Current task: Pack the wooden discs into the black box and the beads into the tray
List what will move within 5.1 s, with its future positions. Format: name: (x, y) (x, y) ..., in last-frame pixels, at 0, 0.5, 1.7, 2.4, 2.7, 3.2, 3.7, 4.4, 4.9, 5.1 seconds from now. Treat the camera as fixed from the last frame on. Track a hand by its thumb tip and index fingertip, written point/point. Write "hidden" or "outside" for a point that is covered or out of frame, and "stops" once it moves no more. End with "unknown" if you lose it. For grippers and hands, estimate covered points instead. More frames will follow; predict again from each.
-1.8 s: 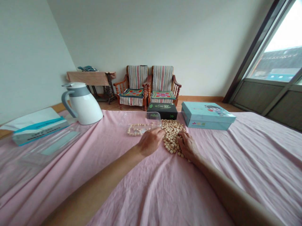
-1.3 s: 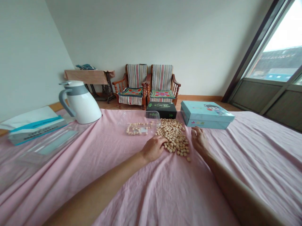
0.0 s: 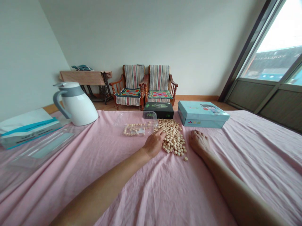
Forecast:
left hand: (162, 138)/(165, 140) (146, 116)/(148, 112) (152, 123)/(154, 121) (153, 120)/(154, 119) (153, 125)/(155, 124) (162, 144)/(165, 144) (145, 120)/(143, 115) (164, 152)/(166, 152) (145, 122)/(145, 116) (163, 141)/(163, 142)
right hand: (190, 134)/(191, 133) (192, 135)/(192, 133) (185, 135)/(183, 134) stops

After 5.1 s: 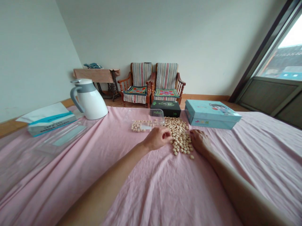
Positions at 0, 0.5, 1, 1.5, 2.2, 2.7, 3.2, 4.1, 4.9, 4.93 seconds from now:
left hand: (170, 138)/(170, 138) (174, 154)/(177, 156) (151, 117)/(150, 112) (174, 154)/(174, 153) (171, 132)/(172, 133) (171, 138)/(173, 139) (169, 133)/(169, 133) (161, 124)/(163, 122) (160, 122)/(162, 119) (158, 119)/(159, 115)

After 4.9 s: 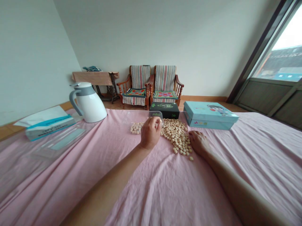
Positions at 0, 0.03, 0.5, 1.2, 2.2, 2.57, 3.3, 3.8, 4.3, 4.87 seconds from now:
small wooden bead: (191, 158) (191, 158) (191, 158) (191, 158) (191, 160) (180, 149) hidden hidden hidden hidden
left hand: (159, 124)/(161, 121) (156, 121)/(158, 117) (161, 134)/(164, 133) (144, 149)/(148, 148) (145, 150)/(149, 149) (145, 150)/(149, 150) (145, 151)/(149, 151) (144, 152)/(148, 152) (144, 152)/(148, 151) (124, 137)/(124, 134)
right hand: (191, 135)/(189, 134) (191, 135)/(189, 134) (190, 135)/(189, 134) (183, 137)/(181, 134) (192, 159)/(191, 159) (183, 150)/(179, 150) (176, 151)/(173, 153) (160, 124)/(158, 124) (177, 151)/(173, 154) (173, 137)/(171, 141)

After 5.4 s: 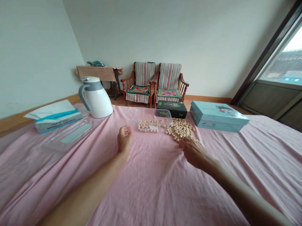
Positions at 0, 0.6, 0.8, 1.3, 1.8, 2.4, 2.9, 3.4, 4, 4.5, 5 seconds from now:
left hand: (131, 133)/(129, 127) (136, 135)/(135, 124) (136, 135)/(135, 125) (136, 136)/(135, 124) (136, 136)/(135, 124) (137, 136)/(135, 124) (138, 133)/(139, 128) (187, 152)/(190, 154) (169, 122)/(172, 119) (174, 141)/(178, 143) (167, 117)/(170, 114)
right hand: (186, 148)/(182, 150) (176, 144)/(173, 146) (178, 148)/(174, 151) (178, 130)/(176, 132) (186, 148)/(182, 151) (186, 127)/(184, 129) (201, 133)/(199, 135) stops

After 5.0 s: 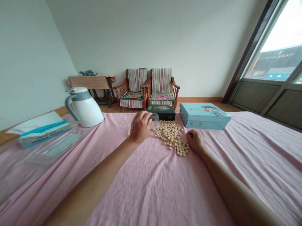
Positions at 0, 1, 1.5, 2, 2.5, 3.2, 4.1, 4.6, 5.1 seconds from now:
left hand: (152, 121)/(154, 118) (152, 119)/(153, 116) (159, 139)/(161, 140) (153, 142)/(156, 143) (149, 124)/(153, 123) (172, 151)/(173, 152) (164, 141)/(167, 141) (164, 143)/(166, 145) (152, 121)/(154, 117)

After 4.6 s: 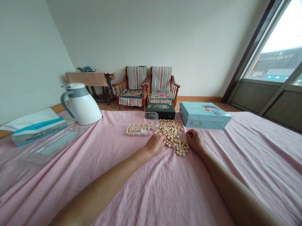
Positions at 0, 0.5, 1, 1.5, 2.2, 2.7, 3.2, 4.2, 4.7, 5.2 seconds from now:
left hand: (163, 143)/(165, 144) (151, 120)/(154, 116) (167, 145)/(170, 145) (166, 150)/(167, 149) (163, 139)/(167, 140) (168, 144)/(169, 146) (162, 135)/(163, 138) (169, 146)/(170, 148) (162, 132)/(163, 133) (160, 139)/(162, 141)

